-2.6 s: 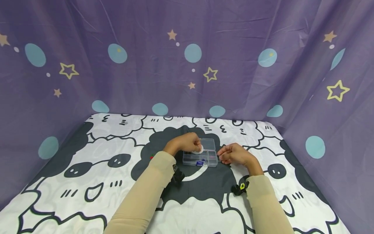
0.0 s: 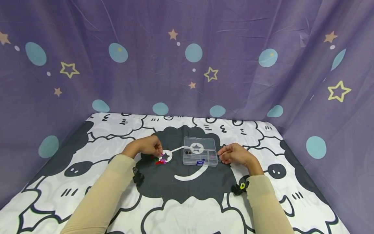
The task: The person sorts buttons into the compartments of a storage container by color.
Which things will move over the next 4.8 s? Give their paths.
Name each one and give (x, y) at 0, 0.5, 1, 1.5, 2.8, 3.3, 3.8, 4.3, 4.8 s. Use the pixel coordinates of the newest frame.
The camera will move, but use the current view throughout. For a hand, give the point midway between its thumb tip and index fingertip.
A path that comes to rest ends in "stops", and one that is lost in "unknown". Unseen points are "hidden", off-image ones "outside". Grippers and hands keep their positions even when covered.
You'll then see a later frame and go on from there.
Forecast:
small pink button: (162, 155) (162, 155) (162, 155) (162, 155) (170, 149) (177, 150) (188, 150) (198, 150) (206, 151)
left hand: (156, 156) (156, 155) (155, 156) (155, 155) (164, 149) (171, 149) (182, 149) (192, 149) (201, 150)

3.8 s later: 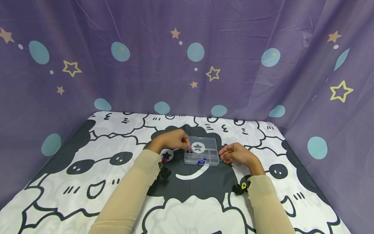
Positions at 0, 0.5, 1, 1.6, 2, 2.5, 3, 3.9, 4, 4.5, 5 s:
small pink button: (190, 150) (200, 149) (207, 150) (210, 151) stops
left hand: (184, 148) (194, 148) (202, 149) (205, 152) (204, 152) (195, 150) (182, 149) (161, 157) (160, 157) (157, 159) (156, 160)

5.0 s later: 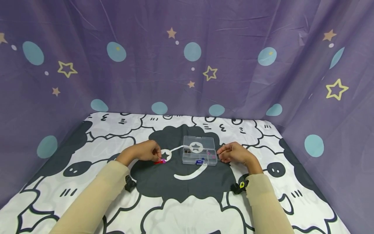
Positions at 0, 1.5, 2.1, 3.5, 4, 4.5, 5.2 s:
small pink button: (160, 159) (165, 153) (177, 150) (202, 149) (208, 152) stops
left hand: (154, 160) (160, 152) (172, 149) (196, 149) (203, 150) (204, 152) (204, 153)

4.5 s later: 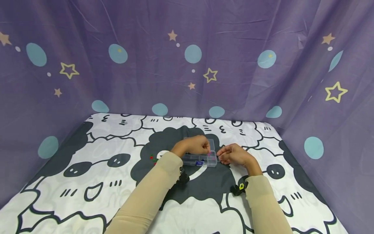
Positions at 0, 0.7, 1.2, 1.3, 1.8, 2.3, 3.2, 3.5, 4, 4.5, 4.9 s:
left hand: (204, 153) (204, 154) (202, 153) (201, 152) (190, 150) (177, 150) (160, 155) (158, 158) (158, 161) stops

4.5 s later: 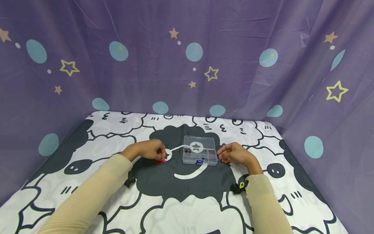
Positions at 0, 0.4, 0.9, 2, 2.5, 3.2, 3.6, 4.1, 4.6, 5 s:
small magenta button: (164, 160) (163, 159) (164, 159) (165, 159) (166, 156) (171, 153) (177, 150) (184, 148) (189, 150) (195, 150)
left hand: (158, 159) (157, 159) (159, 161) (158, 160) (159, 156) (166, 152) (171, 150) (178, 148) (184, 149) (190, 149)

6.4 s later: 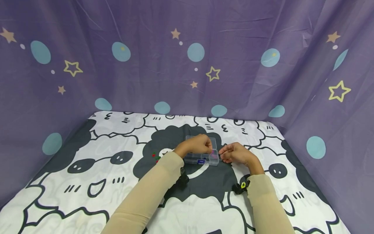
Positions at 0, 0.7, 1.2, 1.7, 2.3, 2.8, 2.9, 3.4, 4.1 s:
left hand: (206, 153) (205, 152) (196, 150) (184, 150) (173, 153) (164, 156) (162, 157) (162, 162) (160, 163)

